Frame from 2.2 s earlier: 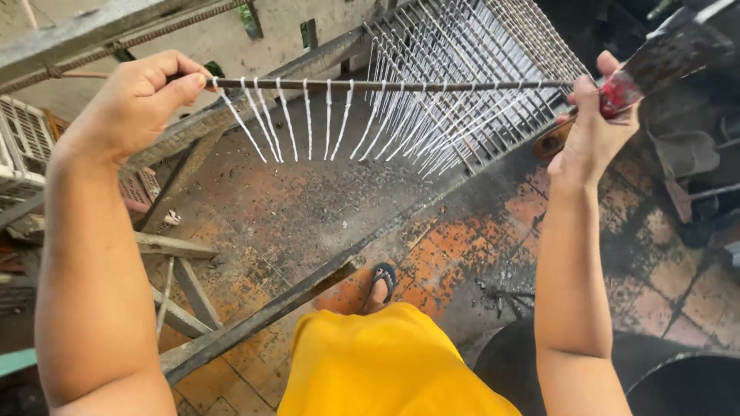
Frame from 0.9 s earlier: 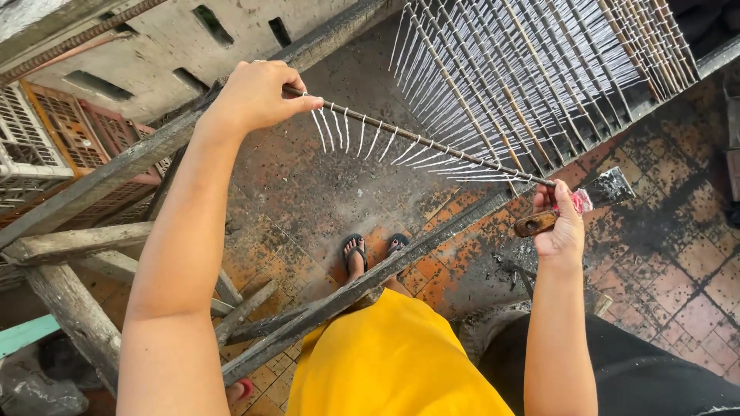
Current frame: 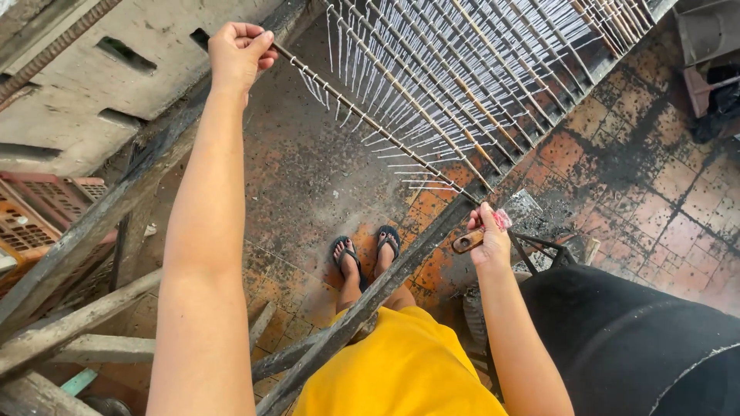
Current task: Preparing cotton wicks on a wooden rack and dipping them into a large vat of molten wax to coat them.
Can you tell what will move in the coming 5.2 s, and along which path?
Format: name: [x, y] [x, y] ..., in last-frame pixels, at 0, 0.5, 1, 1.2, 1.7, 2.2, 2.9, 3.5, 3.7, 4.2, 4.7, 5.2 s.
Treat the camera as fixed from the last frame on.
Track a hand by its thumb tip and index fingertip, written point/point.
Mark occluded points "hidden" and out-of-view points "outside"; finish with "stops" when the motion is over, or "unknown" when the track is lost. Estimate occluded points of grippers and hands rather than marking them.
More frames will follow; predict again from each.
wooden rod with hanging wax-coated wicks: [377, 127] [385, 108] [392, 111] [392, 103] stops
metal scraper with red and wooden handle: [499, 222] [494, 216] [495, 215] [492, 227] [392, 274] [463, 316] outside outside outside outside outside outside
left hand: [269, 36]/[263, 36] [276, 12]/[288, 7] [279, 10]/[293, 7] [293, 52]/[299, 38] [394, 296]/[394, 291] [464, 326]/[456, 332] outside outside outside outside outside outside
right hand: [483, 205]/[485, 209] [483, 199]/[485, 205] [485, 198]/[489, 207] [510, 213]/[488, 216] [397, 253]/[378, 262] [471, 344]/[495, 327] outside outside outside outside outside outside

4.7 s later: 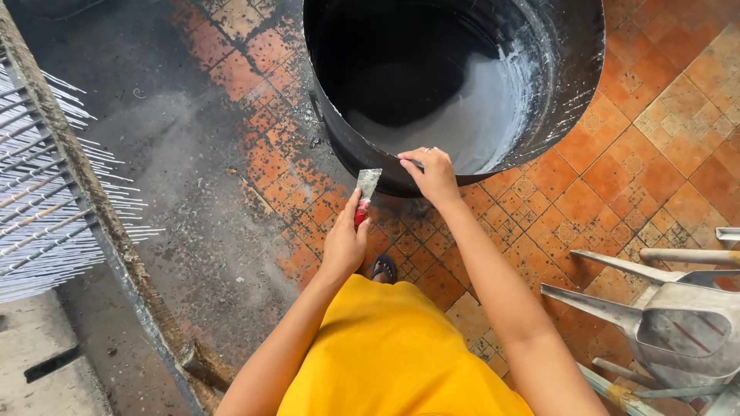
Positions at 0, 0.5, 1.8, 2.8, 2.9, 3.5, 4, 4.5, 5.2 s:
metal scraper with red and wooden handle: [362, 208] [343, 174] outside outside outside outside outside outside outside
left hand: [370, 222]/[358, 189] [352, 188]/[341, 156] outside outside outside outside outside outside outside
right hand: [398, 162]/[399, 160] [454, 154]/[450, 150] outside outside outside outside outside outside outside

